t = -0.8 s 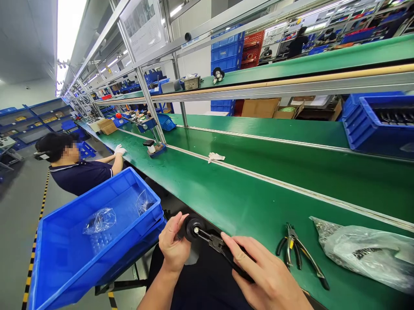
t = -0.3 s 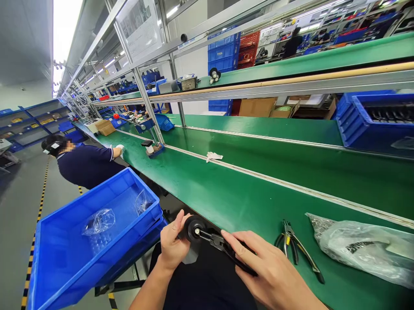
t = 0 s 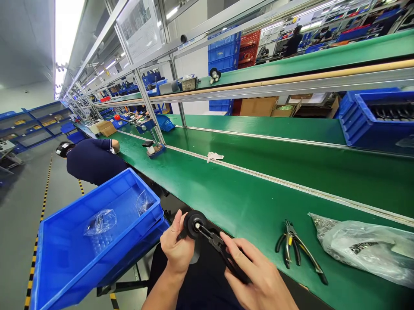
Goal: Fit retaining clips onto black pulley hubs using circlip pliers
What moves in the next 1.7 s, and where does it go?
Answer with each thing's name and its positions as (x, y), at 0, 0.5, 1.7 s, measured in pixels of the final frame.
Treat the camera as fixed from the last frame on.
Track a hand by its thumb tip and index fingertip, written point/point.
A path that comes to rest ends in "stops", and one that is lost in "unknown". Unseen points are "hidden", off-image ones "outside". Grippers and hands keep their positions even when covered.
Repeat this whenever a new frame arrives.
black pulley hub: (195, 224) (196, 225) (161, 252)
black circlip pliers: (221, 248) (220, 252) (195, 233)
left hand: (191, 223)/(178, 212) (194, 226)/(179, 212) (171, 259)/(162, 243)
right hand: (235, 260)/(220, 234) (229, 265)/(221, 238) (188, 242)/(187, 236)

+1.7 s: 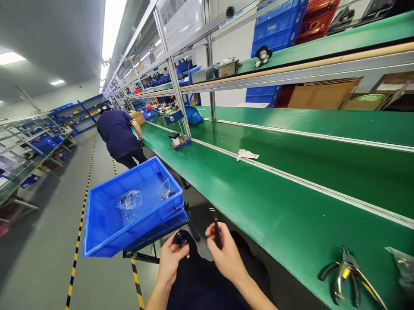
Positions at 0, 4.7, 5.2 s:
yellow-and-black pliers bunch: (349, 272) hidden (349, 233)
clear plastic bag of retaining clips: (404, 271) outside outside
right hand: (209, 237)/(208, 232) outside/(412, 302) outside

